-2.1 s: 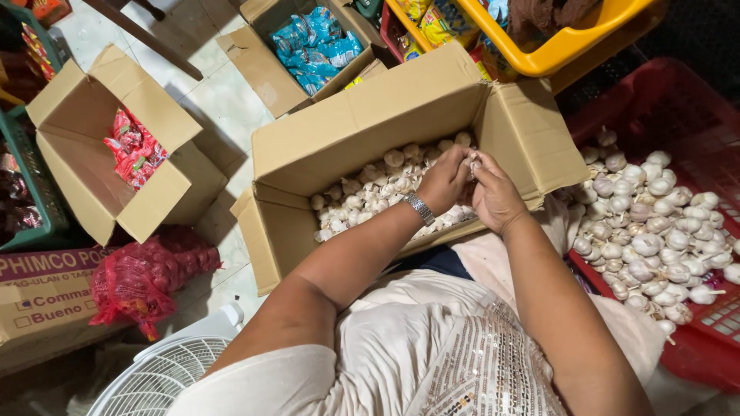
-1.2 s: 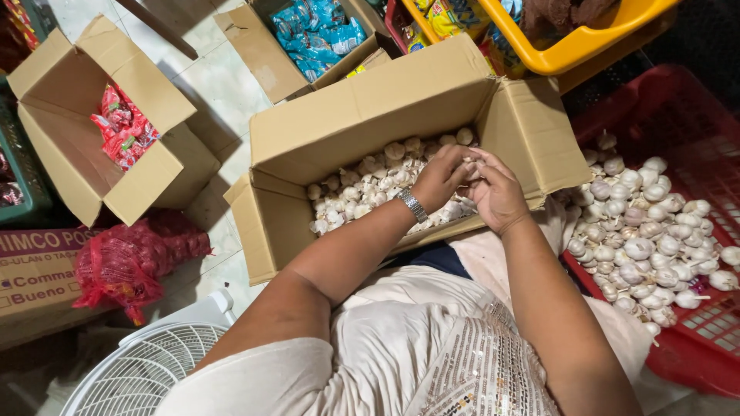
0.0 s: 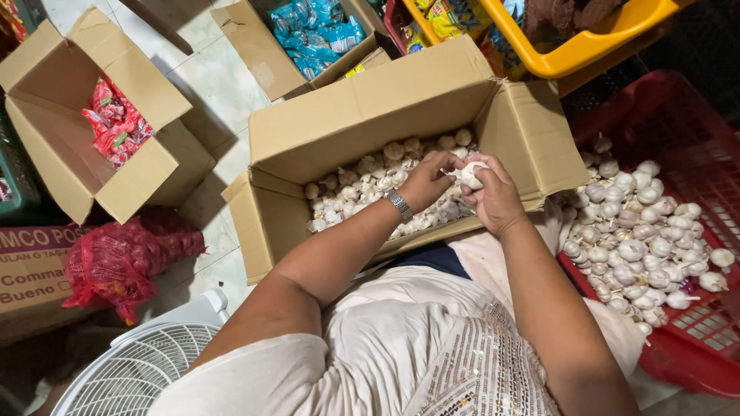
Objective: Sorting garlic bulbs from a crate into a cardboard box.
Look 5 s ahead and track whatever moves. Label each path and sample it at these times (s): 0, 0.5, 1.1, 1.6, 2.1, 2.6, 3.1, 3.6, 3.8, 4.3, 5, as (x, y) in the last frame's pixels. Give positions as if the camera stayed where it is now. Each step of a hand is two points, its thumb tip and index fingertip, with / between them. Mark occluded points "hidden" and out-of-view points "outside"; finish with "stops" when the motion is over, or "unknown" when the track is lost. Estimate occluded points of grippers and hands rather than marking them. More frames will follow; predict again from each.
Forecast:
white garlic bulb: (473, 174) (469, 174) (466, 182) (459, 174) (464, 179) (459, 172) (480, 173) (465, 173) (467, 171) (465, 179) (464, 194)
left hand: (452, 177)/(458, 165) (463, 178)/(465, 159) (460, 192)/(466, 174) (457, 186)/(455, 164) (462, 187)/(461, 165) (457, 182)/(458, 164) (470, 182)/(474, 166) (465, 182)/(465, 163) (466, 180)/(465, 159) (469, 195)/(466, 173) (460, 184)/(466, 178)
right hand: (474, 168)/(470, 159) (483, 157)/(478, 154) (485, 162)/(480, 163) (456, 177)/(461, 158) (486, 165)/(480, 166) (464, 176)/(462, 157) (499, 180)/(490, 165) (463, 178)/(467, 156) (465, 170)/(472, 155) (472, 167)/(469, 166) (470, 192)/(469, 182)

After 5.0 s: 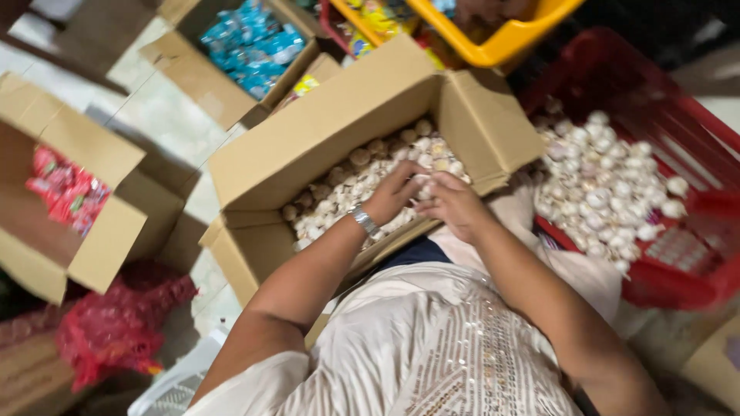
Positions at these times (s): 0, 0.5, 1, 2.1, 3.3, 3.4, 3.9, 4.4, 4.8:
white garlic bulb: (425, 188) (426, 190) (604, 143) hidden hidden hidden hidden hidden hidden
purple-tinged garlic bulb: hidden hidden hidden hidden (397, 171) (406, 174) (428, 184) (424, 190) (433, 191)
left hand: (419, 179)/(424, 171) (415, 167)/(416, 172) (398, 209)/(403, 201) (425, 189)/(434, 169) (396, 189)/(404, 147) (396, 196)/(408, 150) (425, 199)/(426, 169) (408, 167)/(414, 167) (392, 187)/(401, 177)
right hand: (430, 186)/(427, 176) (432, 187)/(425, 173) (623, 148)/(620, 135) (450, 168)/(441, 151) (410, 167)/(398, 178) (415, 171)/(407, 171) (429, 183)/(429, 172) (434, 185)/(424, 172) (432, 185)/(431, 175)

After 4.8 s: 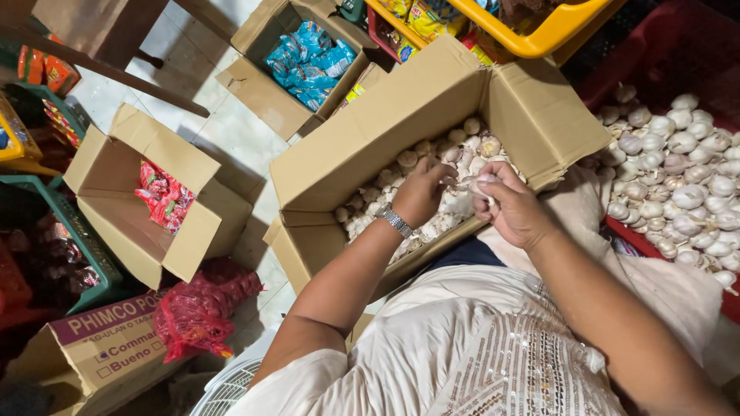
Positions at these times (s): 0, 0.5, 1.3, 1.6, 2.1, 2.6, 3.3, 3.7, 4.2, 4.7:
purple-tinged garlic bulb: (484, 187) (482, 182) (474, 191) (478, 193) (476, 195) (520, 164) hidden hidden hidden hidden
left hand: (444, 185)/(453, 174) (474, 192)/(477, 164) (467, 177)/(472, 170) (482, 200)/(486, 174) (470, 174)/(479, 174) (457, 180)/(463, 174) (461, 196)/(466, 183) (467, 206)/(475, 192) (435, 234)/(440, 209) (446, 199)/(445, 159)
right hand: (483, 181)/(483, 171) (495, 168)/(477, 160) (482, 172)/(477, 176) (490, 168)/(486, 178) (482, 171)/(472, 193) (540, 143)/(526, 157) (494, 168)/(495, 148) (479, 168)/(478, 150) (479, 168)/(478, 152) (453, 205)/(435, 173)

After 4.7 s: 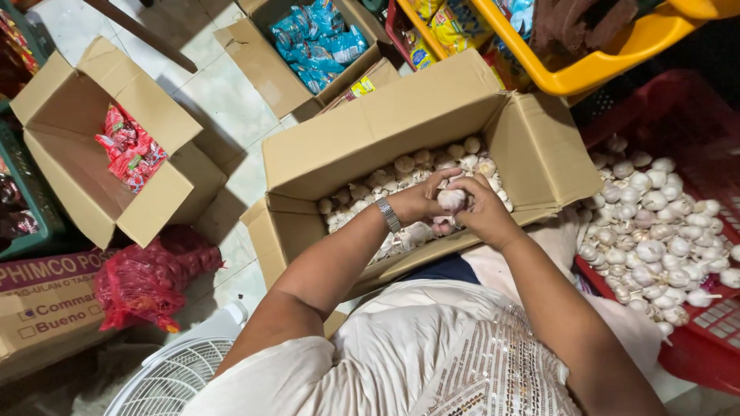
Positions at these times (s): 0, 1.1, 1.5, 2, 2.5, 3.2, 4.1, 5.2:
pinkish-white garlic bulb: (451, 198) (459, 191) (471, 193) (477, 194) (489, 189) (514, 189) hidden hidden
left hand: (451, 210)/(456, 171) (461, 204)/(460, 177) (472, 205)/(473, 174) (474, 200)/(475, 177) (468, 178)/(472, 177) (462, 180)/(465, 178) (468, 208)/(479, 194) (449, 189)/(454, 166)
right hand: (459, 217)/(449, 183) (476, 193)/(476, 177) (482, 187)/(471, 186) (485, 182)/(474, 183) (507, 170)/(489, 175) (534, 174)/(522, 181) (520, 172)/(529, 155) (458, 174)/(451, 174)

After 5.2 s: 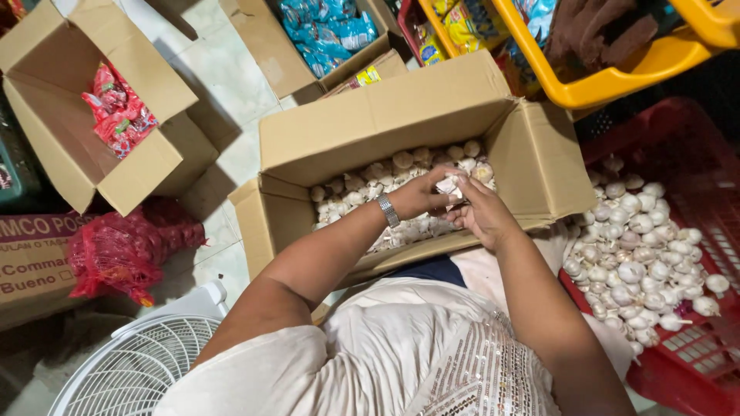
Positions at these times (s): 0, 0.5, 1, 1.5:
pale pink garlic bulb: (452, 187) (463, 187) (470, 190) (461, 190)
left hand: (452, 192)/(459, 170) (438, 190)/(458, 157) (466, 201)/(474, 173) (457, 203)/(466, 177)
right hand: (464, 178)/(455, 177) (456, 195)/(461, 176) (488, 174)/(478, 177) (483, 177)/(480, 173)

